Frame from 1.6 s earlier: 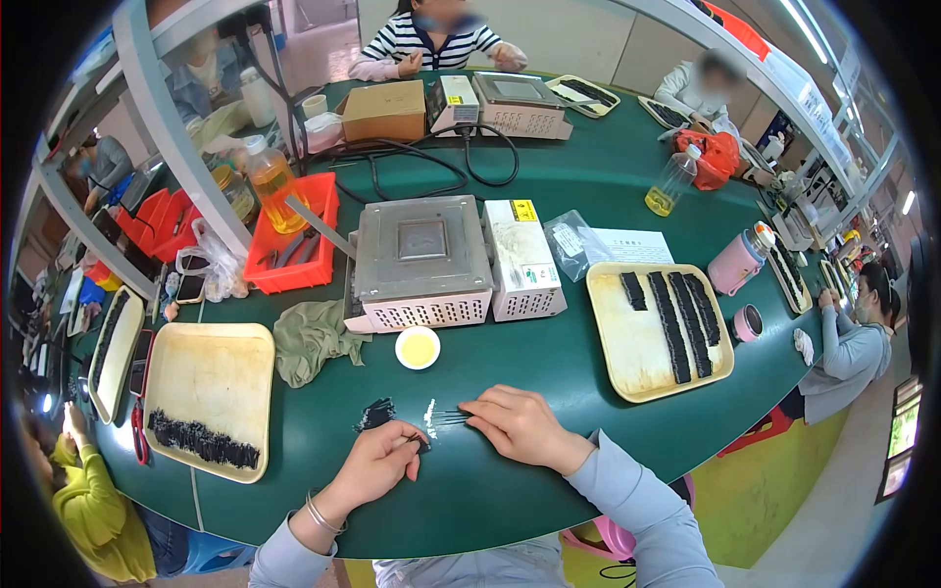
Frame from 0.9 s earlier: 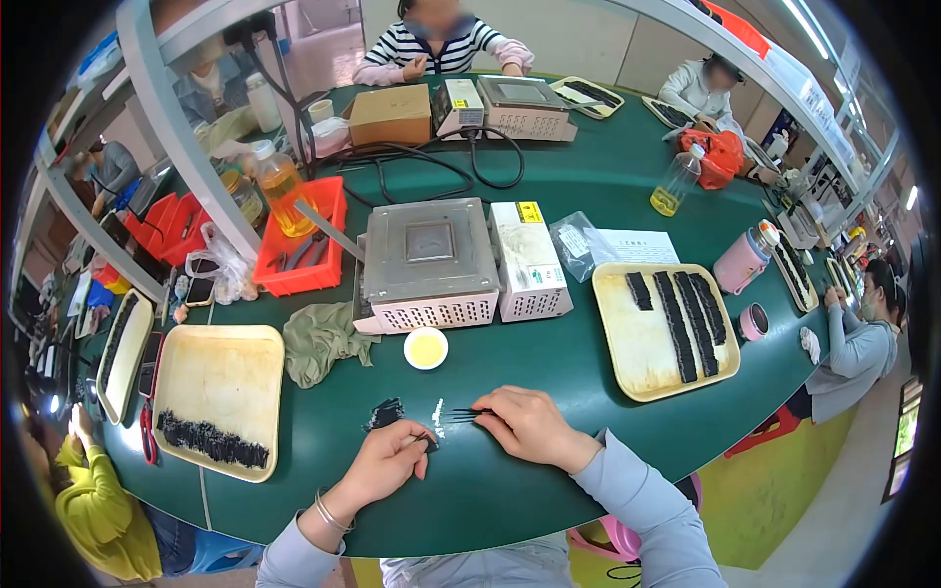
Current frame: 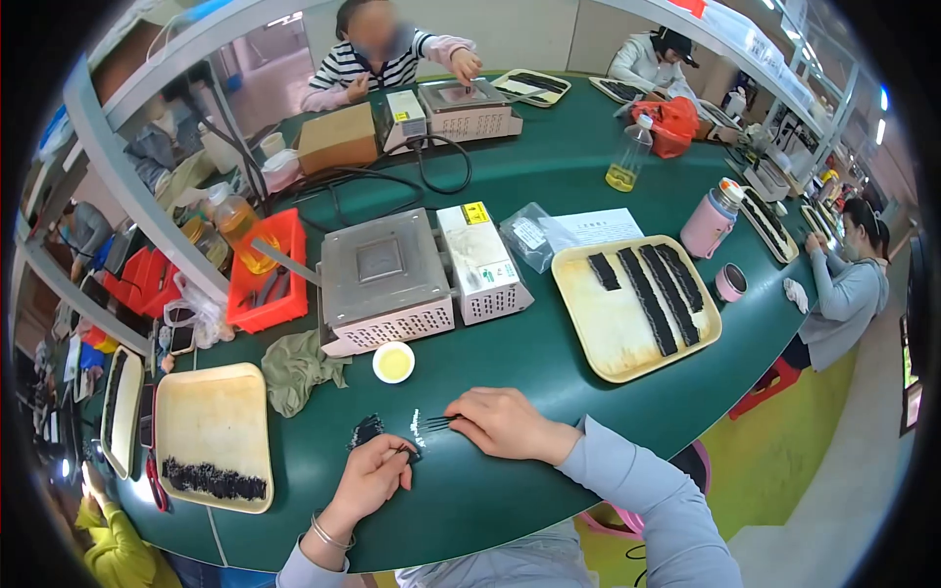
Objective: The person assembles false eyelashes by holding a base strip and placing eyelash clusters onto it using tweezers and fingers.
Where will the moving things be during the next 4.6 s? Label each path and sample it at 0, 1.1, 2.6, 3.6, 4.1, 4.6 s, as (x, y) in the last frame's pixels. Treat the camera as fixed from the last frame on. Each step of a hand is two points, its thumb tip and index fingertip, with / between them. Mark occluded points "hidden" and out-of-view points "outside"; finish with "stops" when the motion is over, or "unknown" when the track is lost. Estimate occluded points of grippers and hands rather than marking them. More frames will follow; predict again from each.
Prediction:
small bunch of thin black wire-like pieces: (440, 422) (440, 423) (437, 430) (438, 409) (448, 432) (451, 438)
right hand: (452, 426)/(452, 415) (454, 426)/(454, 417) (440, 431)/(444, 426) (445, 411)/(449, 404) (460, 434)/(462, 425) (462, 439)/(469, 431)

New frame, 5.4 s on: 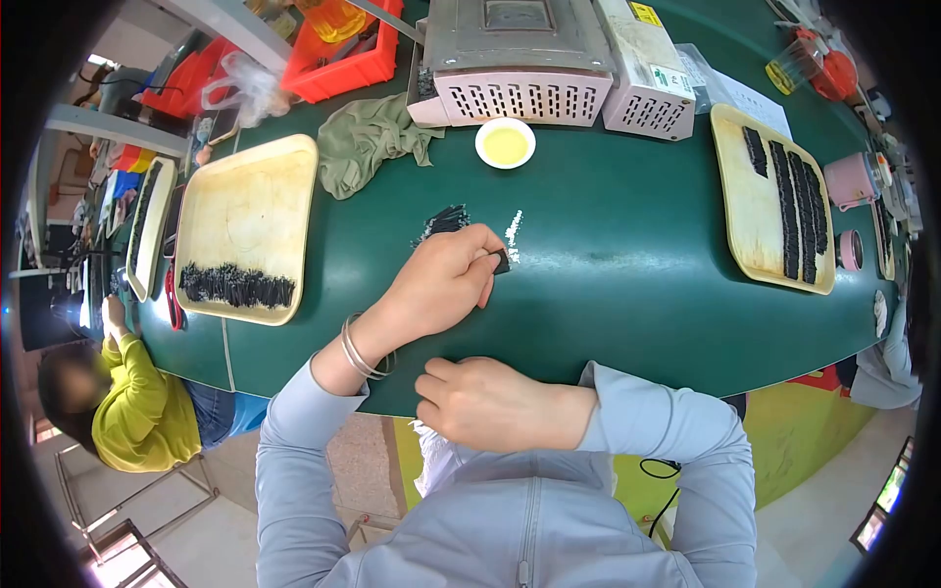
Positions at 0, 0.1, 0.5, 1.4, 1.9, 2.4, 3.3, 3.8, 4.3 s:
right hand: (457, 419)/(460, 412) (469, 411)/(473, 402) (563, 264)/(580, 256) (557, 266)/(571, 258) (555, 265)/(573, 259) (559, 265)/(577, 259) (565, 266)/(581, 255) (554, 264)/(570, 257) (554, 263)/(569, 256)

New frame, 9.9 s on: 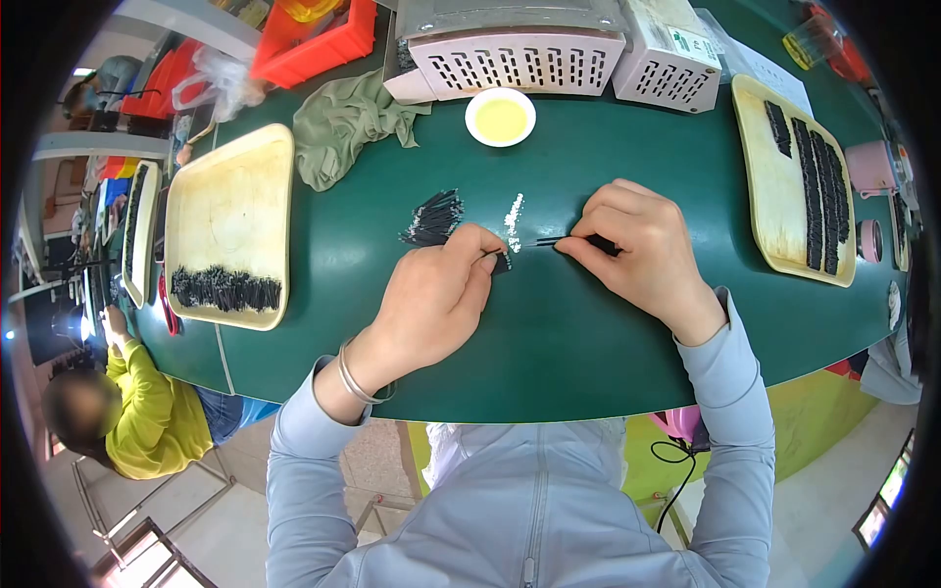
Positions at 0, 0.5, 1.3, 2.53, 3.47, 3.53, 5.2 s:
bundle of thin black strands with pale tips: (500, 260) (501, 262) (496, 260) (503, 280) (494, 263) stops
left hand: (478, 259)/(492, 250) (480, 261)/(491, 251) (475, 266)/(487, 255) (494, 273)/(507, 270) (480, 258)/(486, 246) stops

